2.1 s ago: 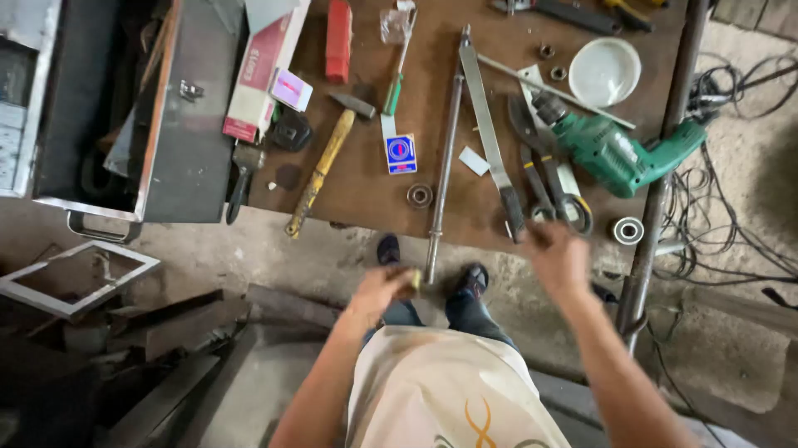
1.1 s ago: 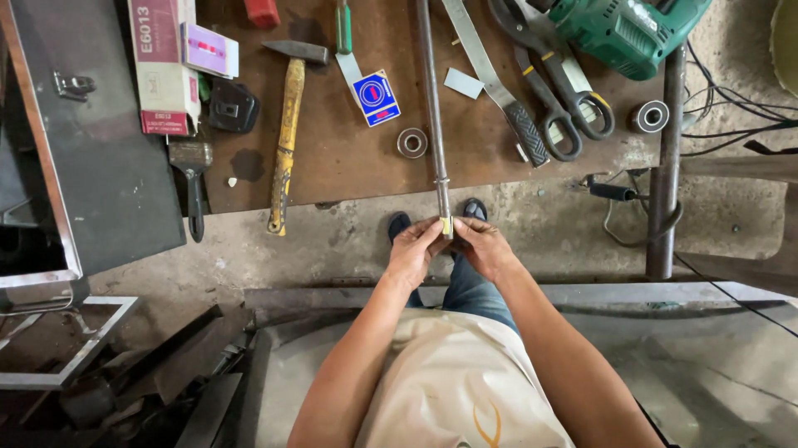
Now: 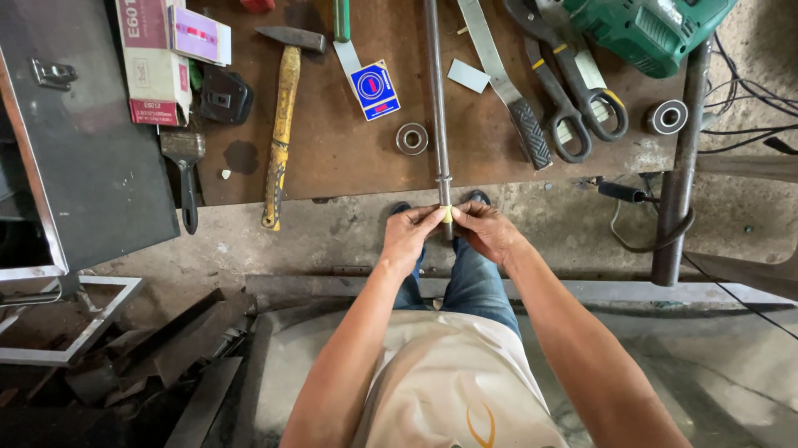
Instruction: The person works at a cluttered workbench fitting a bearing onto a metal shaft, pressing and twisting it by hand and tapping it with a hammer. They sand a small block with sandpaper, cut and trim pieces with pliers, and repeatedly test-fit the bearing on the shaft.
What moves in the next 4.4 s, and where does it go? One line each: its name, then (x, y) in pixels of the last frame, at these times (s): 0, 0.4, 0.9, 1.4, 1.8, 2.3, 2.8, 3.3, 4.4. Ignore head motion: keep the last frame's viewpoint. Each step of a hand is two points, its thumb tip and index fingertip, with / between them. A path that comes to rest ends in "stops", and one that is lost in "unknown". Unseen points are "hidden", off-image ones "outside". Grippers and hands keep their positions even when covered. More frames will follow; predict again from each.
small yellow rolled metal shim: (446, 214) (450, 220) (455, 239) (426, 179) (447, 59) outside (577, 51) (655, 99) (667, 109)
black and yellow tin snips: (561, 72) (561, 72) (561, 72) (561, 72) (575, 45) (600, 133) (578, 56) (653, 10) (653, 10)
left hand: (442, 212)/(445, 209) (441, 227)/(451, 227) (450, 231)/(457, 233) (405, 184)/(415, 162) (421, 60)/(438, 30) (487, 12)/outside (554, 60)/(575, 29) (618, 100)/(631, 78) (629, 110)/(638, 96)
right hand: (456, 213)/(456, 213) (469, 217)/(475, 214) (558, 128)/(564, 124) (570, 90)/(610, 33) (585, 105)/(605, 85) (573, 192)/(578, 167) (584, 120)/(610, 80) (616, 146)/(668, 49) (645, 146)/(695, 74)

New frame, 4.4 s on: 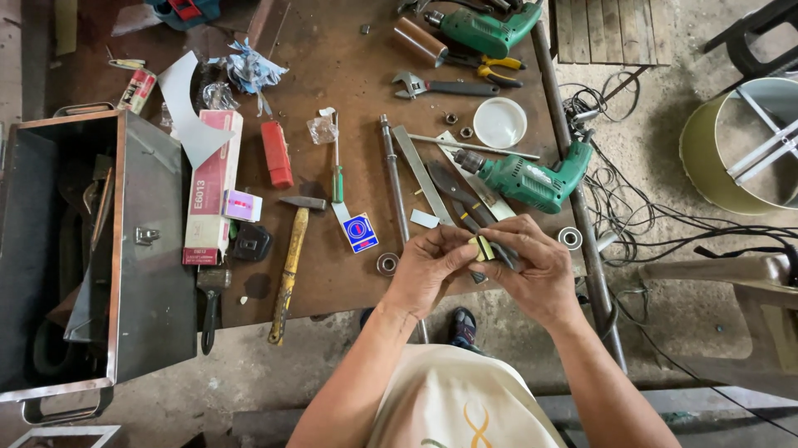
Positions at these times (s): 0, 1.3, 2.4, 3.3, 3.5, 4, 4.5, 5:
small yellow rolled metal shim: (483, 248) (427, 221) (460, 185) (465, 193) stops
black and yellow tin snips: (464, 203) (467, 216) (505, 303) (499, 296) (500, 297) (499, 298) stops
left hand: (468, 249)/(473, 241) (415, 229)/(422, 203) (451, 191)/(454, 170) (457, 196)/(462, 177) (456, 197)/(462, 177) (454, 197)/(457, 178) (455, 197)/(461, 179) (456, 200)/(464, 180)
right hand: (473, 268)/(482, 231) (495, 251)/(500, 225) (526, 369)/(502, 347) (513, 363)/(489, 313) (512, 363)/(490, 313) (509, 363)/(491, 315) (505, 361)/(493, 326) (495, 360)/(495, 333)

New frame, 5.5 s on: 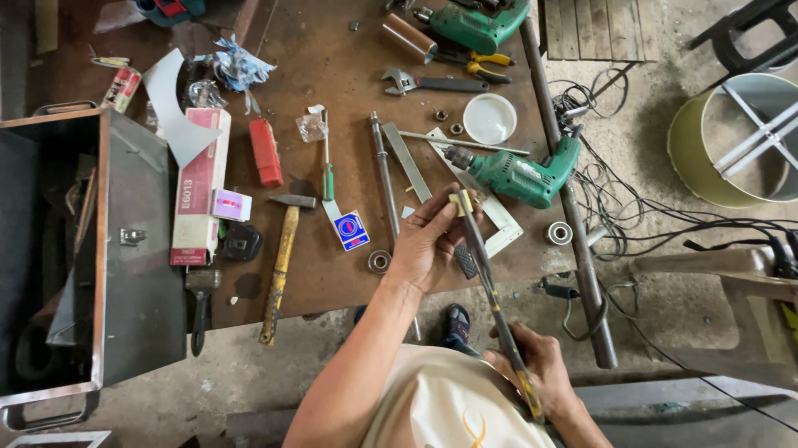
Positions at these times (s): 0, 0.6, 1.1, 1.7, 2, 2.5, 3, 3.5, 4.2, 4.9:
small yellow rolled metal shim: (461, 203) (405, 202) (393, 361) (422, 349) (413, 352) (418, 312) (420, 314) stops
black and yellow tin snips: (495, 305) (503, 289) (479, 201) (483, 213) stops
flat metal file with black handle: (416, 179) (416, 179) (416, 179) (431, 217) (401, 254) (431, 365) (430, 373) (425, 371) (422, 375) (437, 226)
left hand: (449, 206)/(457, 188) (410, 215)/(405, 196) (389, 355)/(384, 345) (422, 349)/(423, 343) (412, 354)/(414, 341) (411, 315)/(418, 310) stops
right hand: (486, 357)/(495, 342) (495, 336)/(514, 296) (504, 239)/(512, 207) (451, 244)/(467, 239) (480, 323)/(491, 321) (477, 439)/outside (457, 443)/outside (452, 438)/outside (448, 442)/outside (463, 274)/(477, 275)

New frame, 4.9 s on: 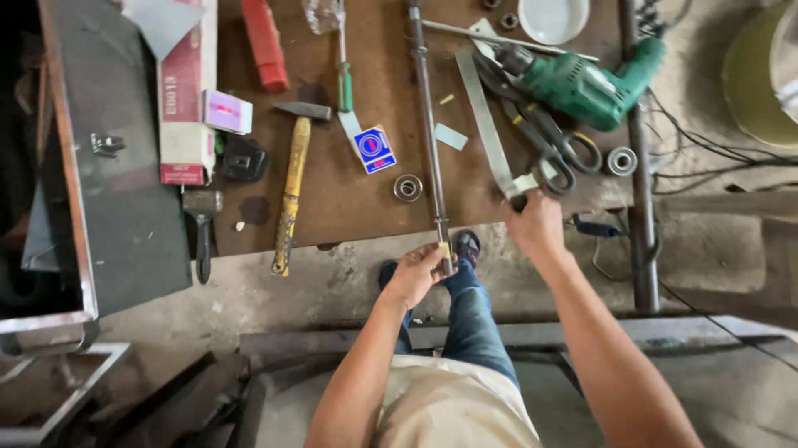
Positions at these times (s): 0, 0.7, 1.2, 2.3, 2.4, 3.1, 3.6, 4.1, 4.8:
small yellow rolled metal shim: (445, 249) (430, 232) (478, 209) (522, 175) (526, 178) (553, 178) (558, 192) (561, 196) (554, 193)
flat metal file with black handle: (490, 139) (493, 116) stops
steel ball bearing: (408, 188) (408, 188) hidden (499, 173) (504, 176) (513, 179) (523, 186) (535, 190) (543, 181)
left hand: (436, 247)/(444, 245) (435, 240)/(425, 225) (414, 207)/(426, 180) (504, 207)/(493, 160) (508, 206)/(496, 162) (502, 161)/(519, 153) (512, 165)/(522, 165) (535, 176)/(538, 166) (543, 196)/(541, 166)
right hand: (504, 202)/(520, 203) (440, 235)/(439, 221) (487, 209)/(486, 197) (541, 184)/(532, 162) (547, 181)/(535, 162) (556, 210)/(563, 159) (558, 211)/(568, 175) (560, 219)/(564, 189) (560, 214)/(556, 190)

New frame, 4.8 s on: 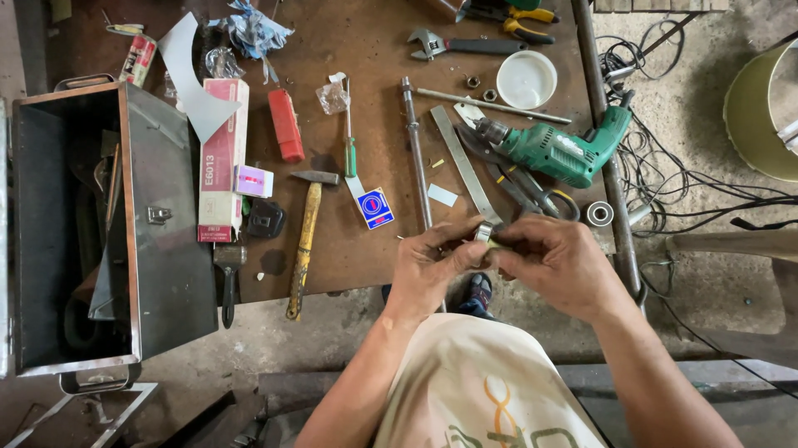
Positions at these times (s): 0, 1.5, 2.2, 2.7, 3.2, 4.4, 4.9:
small yellow rolled metal shim: (493, 244) (496, 232) hidden hidden (500, 240) (465, 257) (474, 256)
steel ball bearing: (483, 235) (483, 228) (487, 249) (488, 250) (423, 235) (450, 248) (455, 246)
left hand: (476, 248)/(481, 224) (473, 236)/(479, 216) (505, 270)/(452, 222) (505, 268)/(465, 221) (446, 253)/(410, 219) (434, 254)/(453, 247) (463, 263)/(457, 241)
right hand: (496, 260)/(496, 241) (496, 247)/(506, 225) (506, 239)/(490, 228) (496, 244)/(485, 241) (518, 227)/(494, 227) (469, 277)/(477, 246) (482, 271)/(477, 251)

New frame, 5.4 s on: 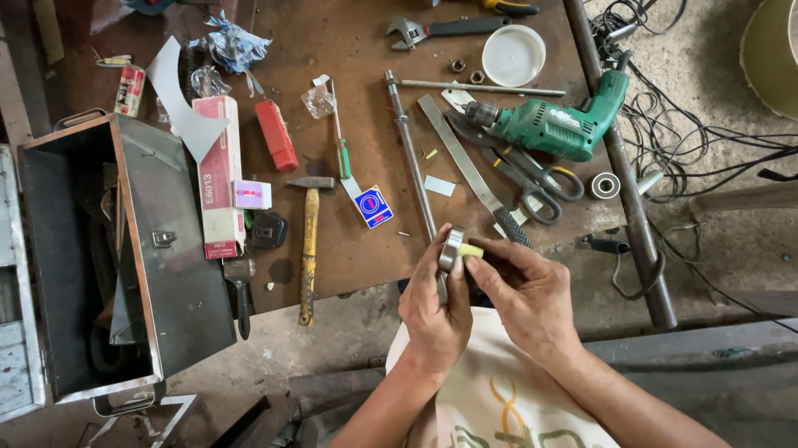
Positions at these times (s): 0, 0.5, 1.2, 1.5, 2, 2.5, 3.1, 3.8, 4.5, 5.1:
small yellow rolled metal shim: (471, 251) (464, 246) (466, 246) (455, 247) (453, 254) (448, 253) (451, 261) (438, 250) hidden hidden
steel ball bearing: (451, 249) (445, 245) (449, 243) (445, 243) (448, 248) (446, 249) (449, 255) (439, 243) (464, 242) (498, 262)
left hand: (456, 264)/(443, 236) (449, 255)/(439, 235) (477, 271)/(443, 230) (463, 263)/(442, 236) (462, 265)/(449, 234) (448, 260)/(448, 235) (421, 251)/(455, 244) (406, 242)/(431, 221) (474, 267)/(433, 221) (509, 286)/(473, 264)
right hand: (476, 264)/(474, 241) (470, 254)/(464, 242) (469, 253)/(463, 245) (474, 252)/(467, 251) (471, 257)/(462, 232) (464, 261)/(454, 236) (480, 251)/(461, 240) (472, 274)/(476, 230) (505, 258)/(477, 265) (509, 258)/(507, 272)

